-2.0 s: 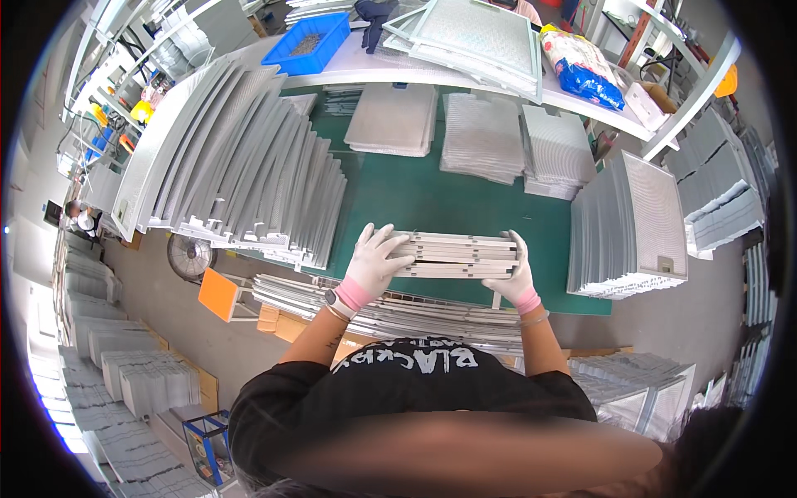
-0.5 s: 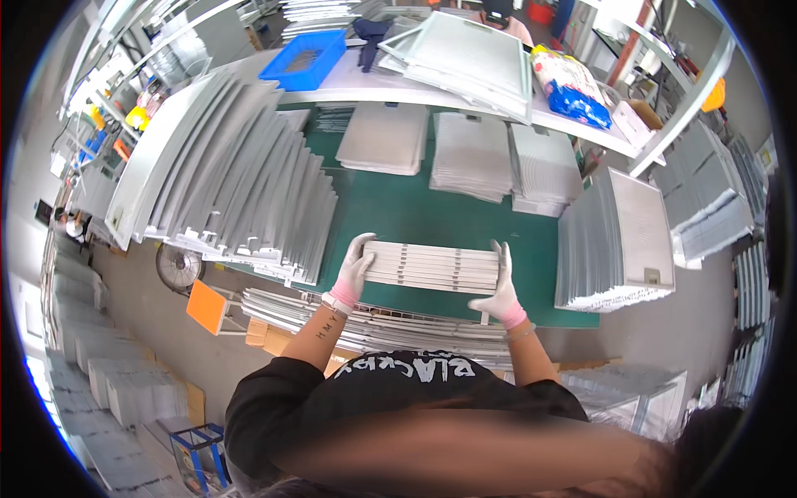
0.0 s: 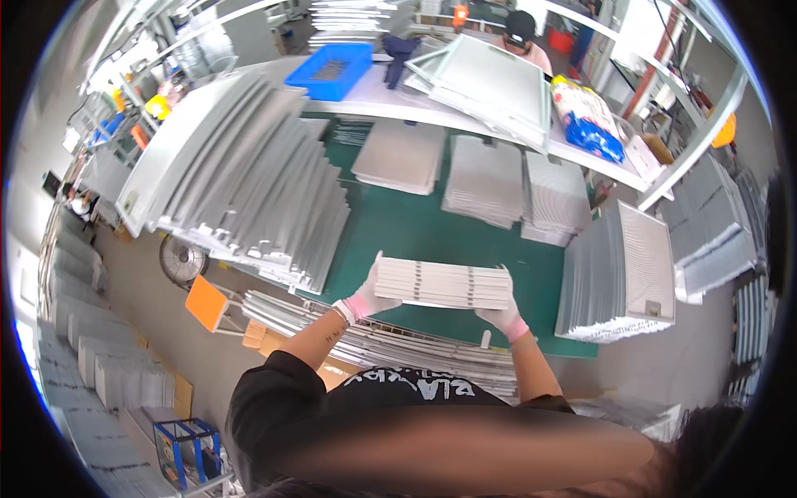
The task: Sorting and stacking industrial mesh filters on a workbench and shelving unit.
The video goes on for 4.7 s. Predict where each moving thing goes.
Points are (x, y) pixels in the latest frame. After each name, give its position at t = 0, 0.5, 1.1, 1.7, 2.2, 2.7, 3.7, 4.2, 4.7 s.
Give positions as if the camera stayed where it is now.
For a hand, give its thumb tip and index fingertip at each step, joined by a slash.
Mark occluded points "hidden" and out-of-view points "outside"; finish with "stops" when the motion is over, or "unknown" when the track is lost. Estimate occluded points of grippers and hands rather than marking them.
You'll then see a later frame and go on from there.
bundle of metal mesh filters: (442, 284) (445, 282) (454, 256) (681, 281) (670, 271) (667, 267) (667, 267) (667, 267) hidden
single metal mesh filter: (162, 149) (162, 149) (162, 149) (162, 149) (162, 149) (162, 149) (188, 131) (522, 186) (694, 275)
left hand: (394, 301)/(396, 262) (404, 300)/(403, 289) (409, 300)/(407, 293) (632, 303)/(620, 298) (634, 297)/(619, 289) (559, 276)/(550, 270) (154, 244)/(150, 251) (524, 387)/(546, 364) (469, 345)/(487, 321)
right hand: (475, 305)/(482, 280) (474, 306)/(472, 296) (482, 311)/(493, 284) (694, 333)/(691, 326) (685, 299)/(681, 300) (697, 298)/(702, 298) (452, 290)/(446, 277) (498, 301)/(524, 270) (697, 330)/(697, 323)

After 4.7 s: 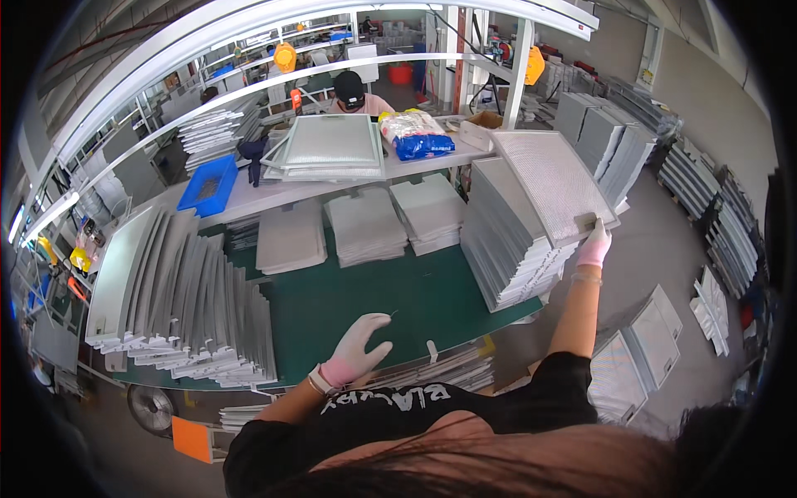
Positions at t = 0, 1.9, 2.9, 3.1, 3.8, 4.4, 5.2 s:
single metal mesh filter: (554, 184) (528, 191) stops
left hand: (390, 348)/(390, 322) (469, 275)/(474, 278) (439, 349)/(440, 352) (360, 384)/(367, 385) (96, 310)/(103, 303) (90, 305)/(100, 298) (91, 305)/(100, 298)
right hand: (597, 218)/(595, 213) (518, 303)/(512, 301) (483, 330)/(484, 326) (400, 344)/(395, 340) (147, 274)/(149, 267) (137, 270)/(139, 272) (157, 245)/(156, 253)

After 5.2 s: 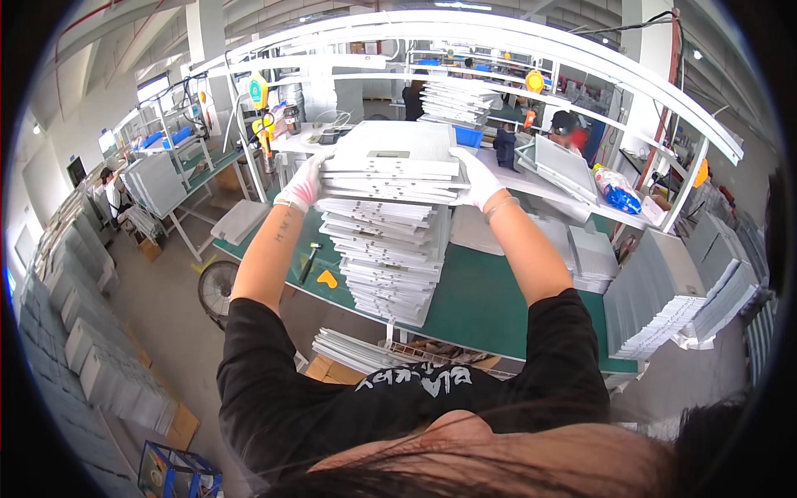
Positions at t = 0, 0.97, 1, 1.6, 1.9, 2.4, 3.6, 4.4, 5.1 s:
bundle of metal mesh filters: (392, 164) (512, 283) (516, 285) (509, 307) (504, 314) (528, 301) (534, 297) stops
left hand: (334, 149)/(339, 153) (462, 343)/(453, 297) (466, 341)/(456, 296) (475, 328)/(476, 314) (472, 335)/(474, 320) (492, 321)/(482, 276) (508, 307)/(508, 274) (536, 285)/(538, 274) (528, 298)/(535, 276)
right hand: (454, 149)/(438, 155) (560, 333)/(570, 293) (559, 333)/(569, 294) (538, 324)/(534, 314) (532, 337)/(533, 317) (550, 321)/(568, 286) (552, 323)/(577, 287) (559, 326)/(574, 300) (554, 317)/(574, 288)

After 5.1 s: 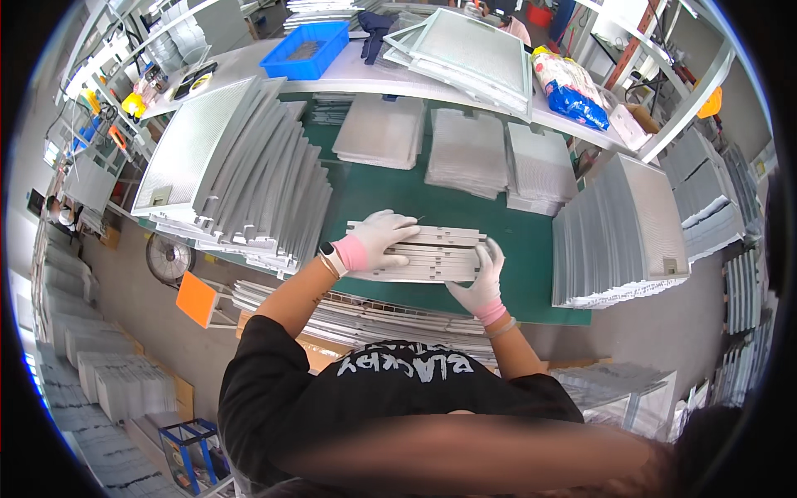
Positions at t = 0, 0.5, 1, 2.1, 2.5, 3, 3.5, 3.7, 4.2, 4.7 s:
left hand: (403, 264)/(415, 228) (366, 277)/(345, 218) (369, 268)/(349, 217) (367, 258)/(383, 238) (368, 261)/(381, 250) (371, 267)/(382, 264) (364, 277)/(340, 220) (375, 271)/(378, 234) (374, 272)/(378, 256) (363, 269)/(367, 266)
right hand: (451, 280)/(477, 247) (465, 283)/(511, 229) (455, 285)/(489, 228) (456, 287)/(476, 237) (456, 287)/(476, 238) (456, 289)/(476, 239) (455, 287)/(492, 233) (454, 290)/(480, 239) (448, 277)/(444, 261) (445, 285)/(441, 269)

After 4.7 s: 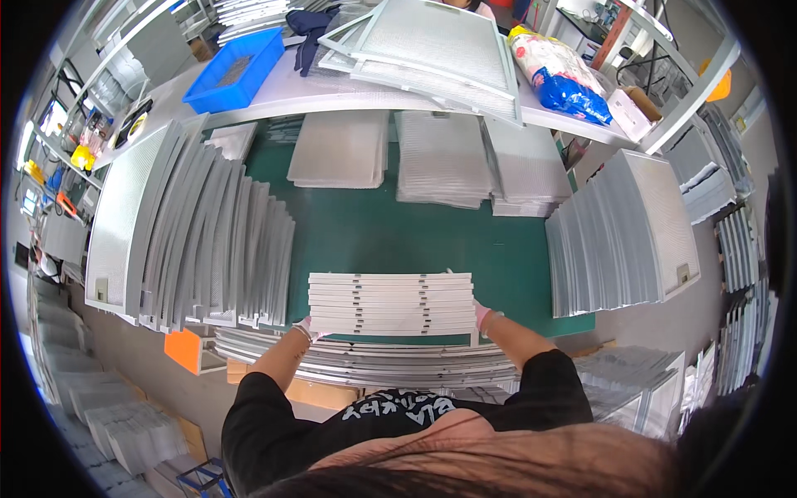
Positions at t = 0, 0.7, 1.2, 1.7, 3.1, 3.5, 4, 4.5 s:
bundle of metal mesh filters: (391, 304) (513, 274) (511, 275) (519, 268) (525, 286) stops
bundle of metal mesh filters: hidden hidden hidden hidden (163, 198) (146, 223) (173, 201) (159, 208)
left hand: (344, 308)/(349, 301) (479, 294)/(477, 281) (477, 294)/(471, 281) (488, 284)/(484, 277) (133, 223)/(148, 213) (121, 235)/(136, 227) (153, 238)/(147, 215) (124, 218)/(137, 214)
right hand: (437, 317)/(431, 299) (548, 297)/(546, 292) (542, 320)/(538, 324) (548, 303)/(542, 305) (198, 196)/(208, 187) (169, 195)/(168, 192) (209, 158)/(210, 168) (188, 163)/(192, 170)

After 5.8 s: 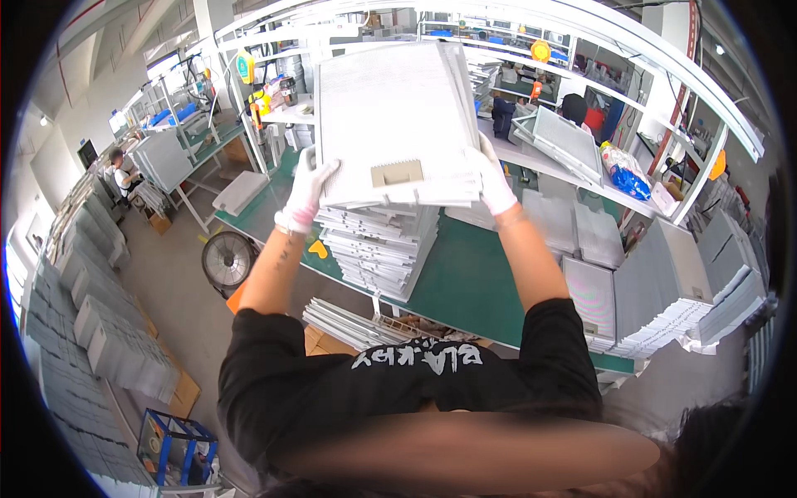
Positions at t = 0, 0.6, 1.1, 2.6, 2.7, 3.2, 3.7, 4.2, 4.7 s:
bundle of metal mesh filters: (396, 124) (428, 148) (432, 163) (488, 282) (490, 282) (498, 279) stops
left hand: (338, 162)/(326, 150) (369, 174)/(374, 169) (324, 235)/(308, 226) (443, 298)/(449, 270) (445, 296)/(447, 264) (457, 266)/(452, 241) (464, 270)/(476, 265) (463, 273)/(474, 270) (462, 279)/(472, 276)
right hand: (465, 147)/(464, 132) (491, 201)/(502, 156) (492, 187)/(494, 163) (517, 310)/(523, 287) (517, 309)/(525, 286) (522, 305)/(552, 269) (517, 301)/(542, 275) stops

